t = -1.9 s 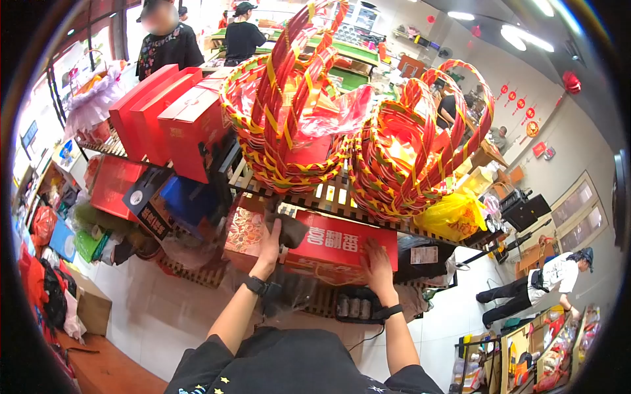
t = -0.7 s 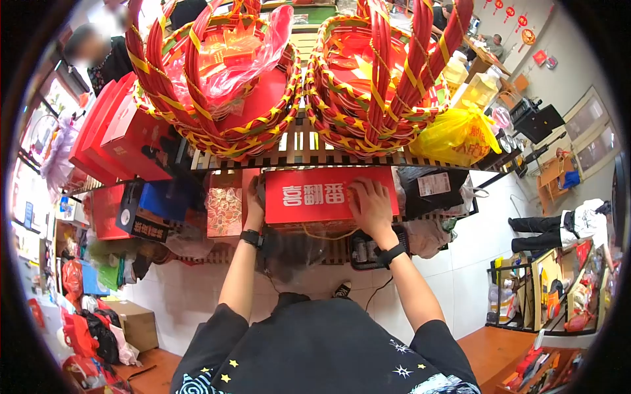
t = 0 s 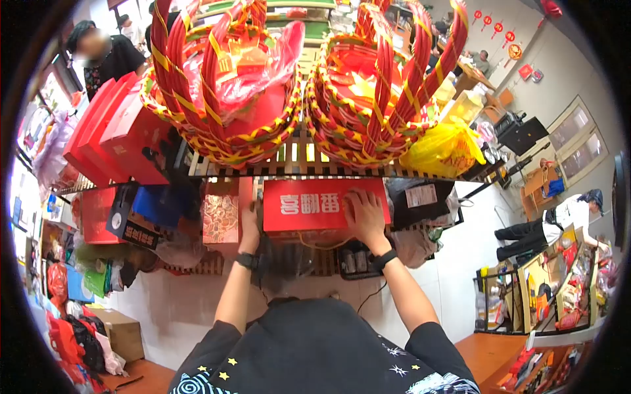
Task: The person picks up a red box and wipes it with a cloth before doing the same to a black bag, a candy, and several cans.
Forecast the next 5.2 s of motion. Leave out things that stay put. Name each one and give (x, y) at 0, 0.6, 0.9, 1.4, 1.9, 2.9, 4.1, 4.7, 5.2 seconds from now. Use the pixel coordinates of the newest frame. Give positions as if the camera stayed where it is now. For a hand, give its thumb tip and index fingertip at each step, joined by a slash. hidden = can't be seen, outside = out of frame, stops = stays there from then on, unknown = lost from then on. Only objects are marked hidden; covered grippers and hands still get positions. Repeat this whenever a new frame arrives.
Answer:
gray cloth: (259, 205) (264, 218) (259, 222) (266, 219) (257, 199) (266, 232) (256, 196) hidden hidden
left hand: (258, 200)/(264, 204) (264, 210)/(269, 213) (256, 210)/(264, 218) (260, 214)/(266, 214) (259, 189)/(263, 198) (264, 226)/(265, 224) (261, 190)/(261, 187) (269, 225)/(271, 218) (268, 216)/(269, 212)

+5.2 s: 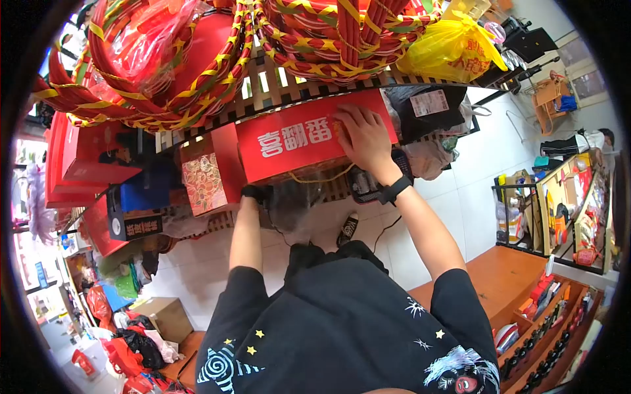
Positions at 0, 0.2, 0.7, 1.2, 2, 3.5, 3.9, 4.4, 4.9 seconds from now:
red gift box with yellow rope handles: (314, 137) (313, 139) (309, 140) (322, 172) (323, 181) (322, 157) (319, 167) (323, 188) (334, 198)
gray cloth: hidden hidden hidden hidden (247, 194) (261, 213) (265, 220) (254, 173) (286, 166)
left hand: (259, 157)/(259, 152) (264, 161)/(261, 155) (269, 182)/(265, 177) (269, 198)/(275, 195) (252, 188)/(253, 187) (252, 177)/(271, 177) (254, 183)/(266, 186) (266, 173)/(255, 172) (298, 181)/(290, 177)
right hand: (339, 132)/(339, 115) (339, 129)/(340, 114) (339, 129)/(340, 114) (341, 188)/(347, 147) (360, 196)/(342, 171) (358, 170)/(358, 165) (381, 168)/(367, 184) (375, 182)/(367, 202) (368, 210)/(362, 220)

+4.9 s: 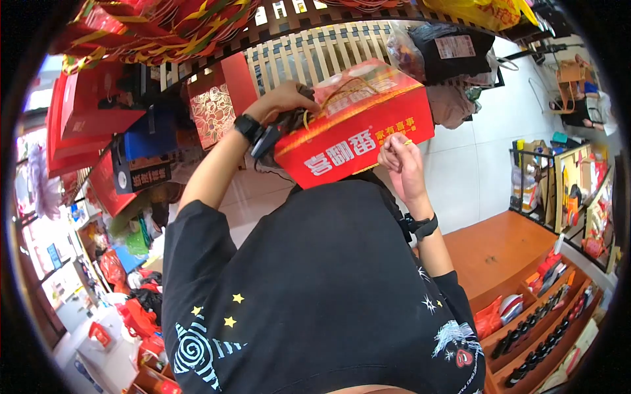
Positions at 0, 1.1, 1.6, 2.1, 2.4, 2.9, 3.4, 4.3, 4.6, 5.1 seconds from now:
red gift box with yellow rope handles: (357, 126) (370, 127) (413, 178) (432, 218) (430, 222) (437, 211) (436, 222) (426, 215) (421, 224) (409, 202)
gray cloth: (304, 95) (410, 180) (378, 168) (436, 156) (402, 162) (383, 141) (441, 150) (369, 140) (414, 157) (354, 145)
left hand: (317, 109)/(308, 106) (407, 192)/(413, 181) (397, 183)/(381, 166) (435, 156)/(433, 143) (398, 163)/(398, 157) (383, 140)/(388, 138) (438, 188)/(458, 171) (357, 147)/(364, 132) (408, 202)/(429, 194) (360, 132)/(360, 124)
right hand: (395, 138)/(389, 149) (395, 129)/(379, 126) (434, 177)/(433, 190) (465, 211)/(461, 232) (472, 230)/(475, 252) (517, 268)/(508, 300) (499, 223)/(486, 242) (468, 235)/(459, 254) (444, 243)/(440, 259) (448, 244)/(453, 260)

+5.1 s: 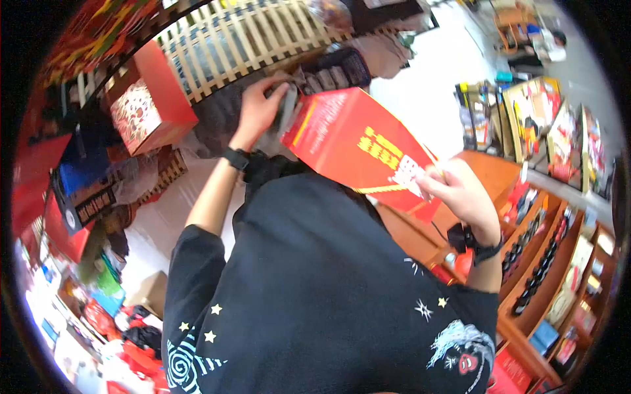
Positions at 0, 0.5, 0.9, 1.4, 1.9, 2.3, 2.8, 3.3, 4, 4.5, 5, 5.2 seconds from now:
red gift box with yellow rope handles: (360, 148) (371, 164) (378, 166) (401, 155) (423, 131) (417, 137) (418, 121) (433, 108) (485, 123) (496, 151) (509, 156) (496, 147)
gray cloth: (287, 106) (324, 101) (333, 110) (325, 109) (365, 59) (343, 108) (301, 163) (312, 57) hidden hidden hidden hidden
left hand: (290, 90)/(290, 83) (328, 121)/(337, 98) (330, 135)/(339, 106) (321, 81)/(338, 78) (374, 39)/(392, 47) (358, 91)/(370, 97) (310, 144)/(318, 157) (326, 35)/(344, 39) (425, 64)/(439, 45) (417, 50)/(428, 48) (388, 78)/(393, 88) (363, 108)/(368, 117)
right hand: (417, 183)/(428, 200) (439, 186)/(448, 211) (441, 188)/(448, 216) (505, 189)/(515, 216) (575, 151)/(564, 173) (565, 131)/(559, 142) (568, 129)/(565, 141) (602, 147)/(587, 171) (604, 186)/(587, 211) (595, 200)/(579, 223) (590, 190)/(577, 208) (586, 160)/(576, 175)

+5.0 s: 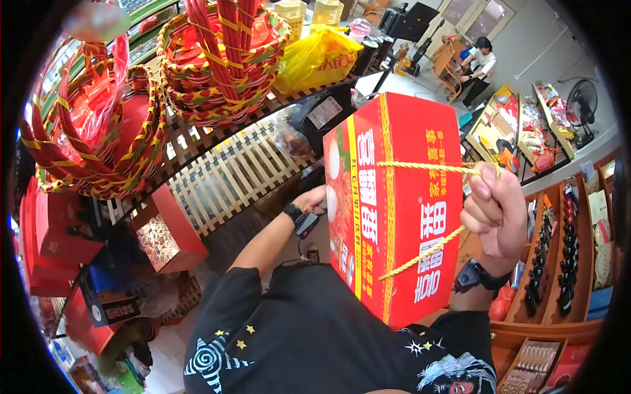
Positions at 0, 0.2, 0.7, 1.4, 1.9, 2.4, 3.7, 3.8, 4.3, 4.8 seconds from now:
red gift box with yellow rope handles: (392, 205) (390, 204) (346, 186) (253, 189) (232, 169) (239, 172) (234, 175) (235, 177) (237, 176) (227, 176)
gray cloth: hidden hidden (271, 267) (291, 244) (251, 224) (241, 234) (205, 224) (204, 224) (210, 234) (208, 225)
left hand: (341, 187)/(350, 193) (333, 218)/(341, 224) (271, 261)/(279, 265) (285, 246)/(284, 235) (248, 221)/(238, 206) (245, 221)/(234, 213) (200, 215)/(189, 211) (198, 212)/(187, 208) (204, 214)/(194, 211) (202, 207)/(195, 202)
right hand: (489, 167)/(487, 193) (478, 147)/(476, 168) (403, 112)/(397, 118) (265, 124)/(272, 132) (231, 131)/(239, 137) (287, 150)/(286, 147) (279, 127)/(273, 125) (278, 125)/(271, 124) (278, 185)/(264, 188) (244, 189)/(242, 177)

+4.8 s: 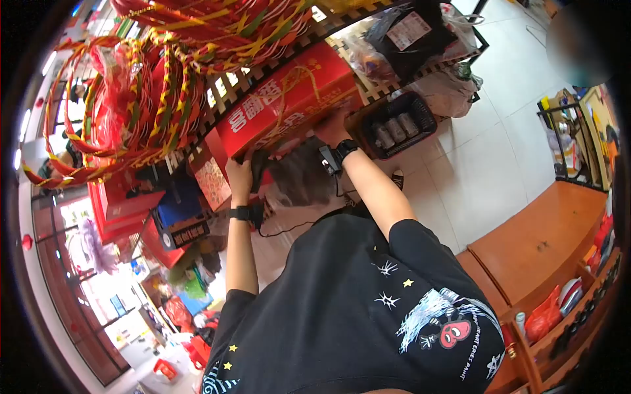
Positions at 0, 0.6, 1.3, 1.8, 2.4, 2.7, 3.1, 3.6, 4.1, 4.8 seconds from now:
gray cloth: (259, 167) (254, 157) (353, 150) (439, 143) (432, 47) (444, 83) (396, 118) (376, 117) (352, 143) (401, 157)
black plastic parcel bag: (407, 37) (407, 37) (407, 37) (407, 37) (411, 35) (422, 44) (379, 63) (355, 118) (341, 145) (373, 171)
left hand: (252, 150)/(246, 144) (249, 142)/(239, 150) (347, 157)/(348, 140) (360, 166)/(362, 158) (346, 184)/(351, 180) (365, 153)/(363, 144) (404, 151)/(393, 113) (341, 137)/(343, 121) (342, 165)/(341, 148) (379, 188)/(370, 172)
right hand: (312, 116)/(311, 103) (350, 112)/(340, 109) (364, 148)/(354, 140) (441, 126)/(435, 122) (419, 45)/(427, 43) (435, 83)/(441, 78) (385, 121)/(390, 113) (351, 111)/(351, 79) (361, 156)/(333, 121) (408, 167)/(383, 138)

